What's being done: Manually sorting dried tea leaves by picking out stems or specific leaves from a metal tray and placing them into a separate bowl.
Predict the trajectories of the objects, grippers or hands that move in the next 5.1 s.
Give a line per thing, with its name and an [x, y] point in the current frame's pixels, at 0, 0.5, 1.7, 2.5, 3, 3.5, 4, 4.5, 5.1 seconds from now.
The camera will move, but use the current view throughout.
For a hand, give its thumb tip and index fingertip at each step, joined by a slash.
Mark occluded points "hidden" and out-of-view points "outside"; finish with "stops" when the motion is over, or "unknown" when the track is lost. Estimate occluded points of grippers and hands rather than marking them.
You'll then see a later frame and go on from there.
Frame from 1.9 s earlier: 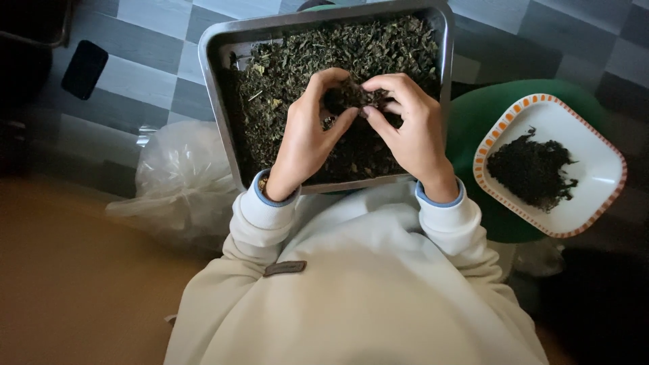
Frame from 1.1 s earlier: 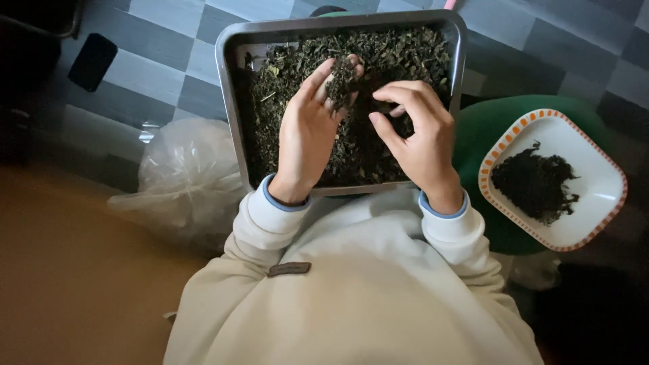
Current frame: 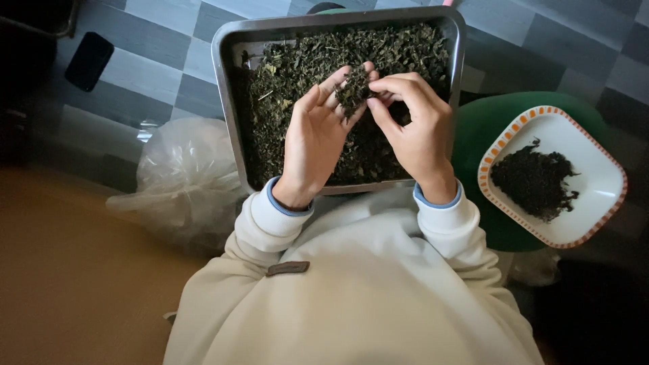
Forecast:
left hand: [317, 88]/[348, 67] [321, 87]/[352, 68] [325, 92]/[356, 67] [331, 95]/[360, 71] [330, 93]/[359, 71] [352, 121]/[333, 67] [347, 132]/[334, 127] [350, 133]/[339, 128] [347, 140]/[338, 131]
right hand: [372, 93]/[373, 85] [380, 96]/[382, 91] [525, 147]/[527, 149] [375, 103]/[372, 96] [377, 100]/[376, 94] [506, 144]/[512, 144] [569, 189]/[574, 185] [416, 167]/[420, 160] [365, 140]/[369, 140]

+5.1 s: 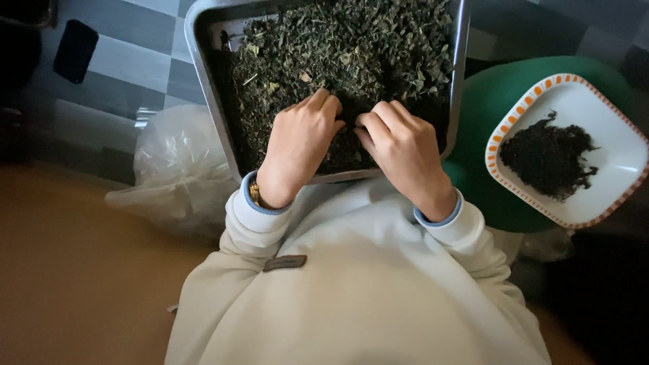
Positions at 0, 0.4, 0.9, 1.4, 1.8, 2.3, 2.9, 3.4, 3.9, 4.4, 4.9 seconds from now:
small dark tea leaf piece: hidden hidden [362, 111] [375, 113] [381, 115] [385, 113] [517, 142] [595, 160] hidden hidden hidden
left hand: [341, 124]/[331, 115] [338, 114]/[335, 108] [359, 113]/[361, 102] [370, 112]/[372, 106] [373, 113]/[378, 108] [376, 112]/[381, 111] [348, 105]/[345, 102] [340, 113]/[330, 110] [361, 123]/[339, 115] [363, 110]/[358, 99] [371, 102]/[373, 79]
right hand: [360, 124]/[364, 124] [374, 120]/[376, 124] [386, 127]/[390, 126] [389, 118]/[389, 117] [387, 114]/[389, 113] [385, 110]/[392, 112] [537, 129]/[533, 143] [603, 161]/[609, 163] [435, 141]/[442, 133] [379, 112]/[381, 88] [387, 101]/[386, 80]

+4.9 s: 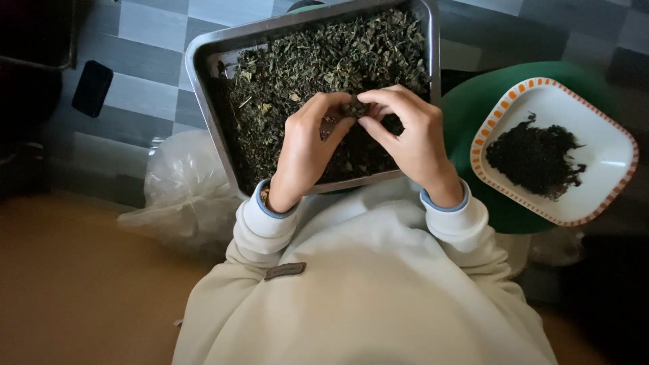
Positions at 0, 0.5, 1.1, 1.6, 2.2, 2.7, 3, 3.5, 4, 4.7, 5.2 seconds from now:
small clump of dried tea leaves: [354, 108] [354, 107] [354, 106] [355, 106] [358, 106] [361, 104] [362, 104] [363, 103] [363, 103] [370, 103] [361, 111]
right hand: [364, 113]/[360, 95] [364, 111]/[358, 93] [365, 105]/[359, 92] [367, 106]/[363, 97] [366, 108]/[364, 101] [372, 104]/[372, 100] [372, 104]/[372, 102] [374, 103]/[374, 103] [375, 102]/[375, 100] [377, 104]/[377, 100] [371, 111]/[369, 106]

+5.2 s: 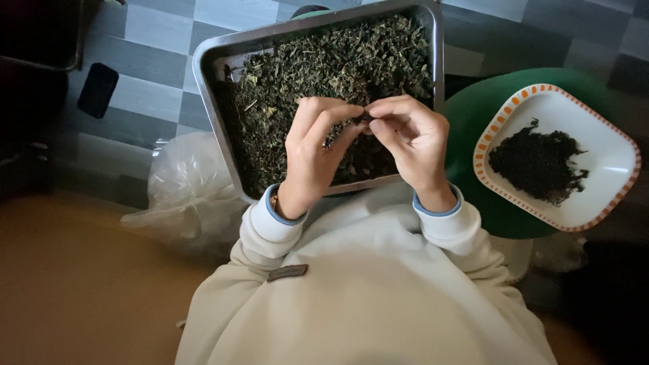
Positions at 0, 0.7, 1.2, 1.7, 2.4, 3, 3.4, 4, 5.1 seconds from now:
handful of dried tea leaves: hidden hidden hidden hidden hidden hidden [348, 90] [335, 102] [324, 102]
left hand: [361, 122]/[363, 107] [370, 126]/[364, 91] [360, 133]/[350, 108] [351, 146]/[342, 126] [335, 134]/[334, 133] [335, 135]/[331, 132] [339, 119]/[333, 103] [305, 98]/[333, 78] [269, 101]/[322, 62]
right hand: [376, 117]/[373, 111] [379, 100]/[355, 104] [525, 104]/[510, 136] [580, 152]/[556, 158] [370, 132]/[362, 93] [355, 110]/[336, 91] [348, 94]/[335, 80] [326, 108]/[317, 92] [360, 98]/[360, 98]

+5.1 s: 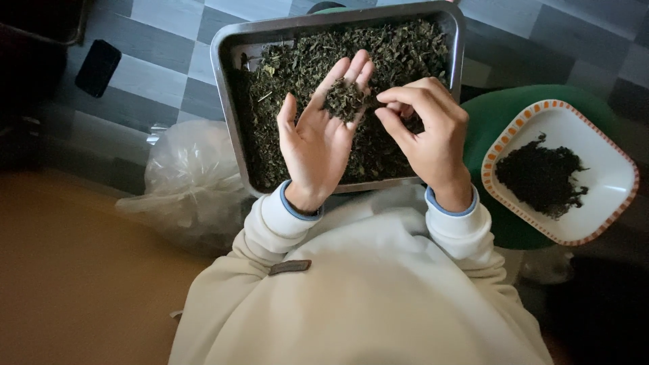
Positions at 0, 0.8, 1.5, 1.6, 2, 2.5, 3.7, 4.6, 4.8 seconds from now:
handful of dried tea leaves: [345, 99] [346, 101] [345, 99] [345, 99] [347, 101] [349, 103] [352, 106] [357, 113] [356, 111]
left hand: [290, 93]/[345, 58] [289, 96]/[352, 59] [286, 95]/[346, 57] [286, 96]/[347, 57] [288, 96]/[349, 59] [291, 98]/[354, 61] [297, 102]/[357, 64] [305, 105]/[365, 69] [301, 103]/[361, 65]
right hand: [382, 98]/[382, 98] [362, 108]/[364, 105] [373, 106]/[378, 105] [375, 104]/[380, 103] [376, 96]/[379, 102] [378, 95]/[379, 96] [377, 97]/[379, 103] [382, 103]/[384, 109] [386, 108]/[389, 111]

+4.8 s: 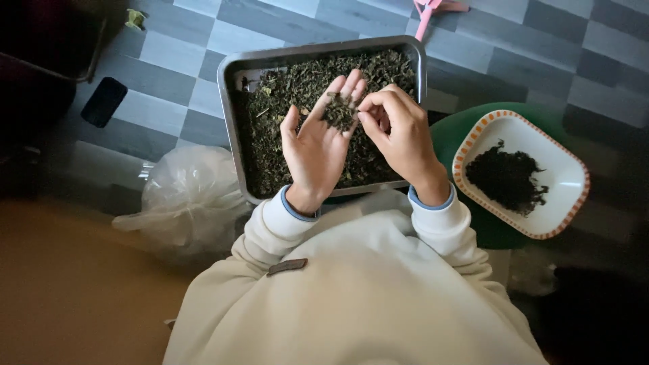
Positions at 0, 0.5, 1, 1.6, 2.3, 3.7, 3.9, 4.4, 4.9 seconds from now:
handful of dried tea leaves: [340, 112] [317, 109] [313, 110] [319, 110] [326, 107] [328, 112] stops
left hand: [295, 104]/[342, 77] [273, 101]/[320, 71] [275, 101]/[318, 76] [283, 106]/[323, 77] [289, 107]/[331, 75] stops
right hand: [364, 108]/[366, 110] [498, 165]/[499, 165] [501, 166]/[503, 168] [326, 122]/[329, 106] [331, 113]/[330, 107] [335, 113]/[336, 114] [347, 111]/[348, 113] [530, 163]/[531, 158] [417, 140]/[423, 146]

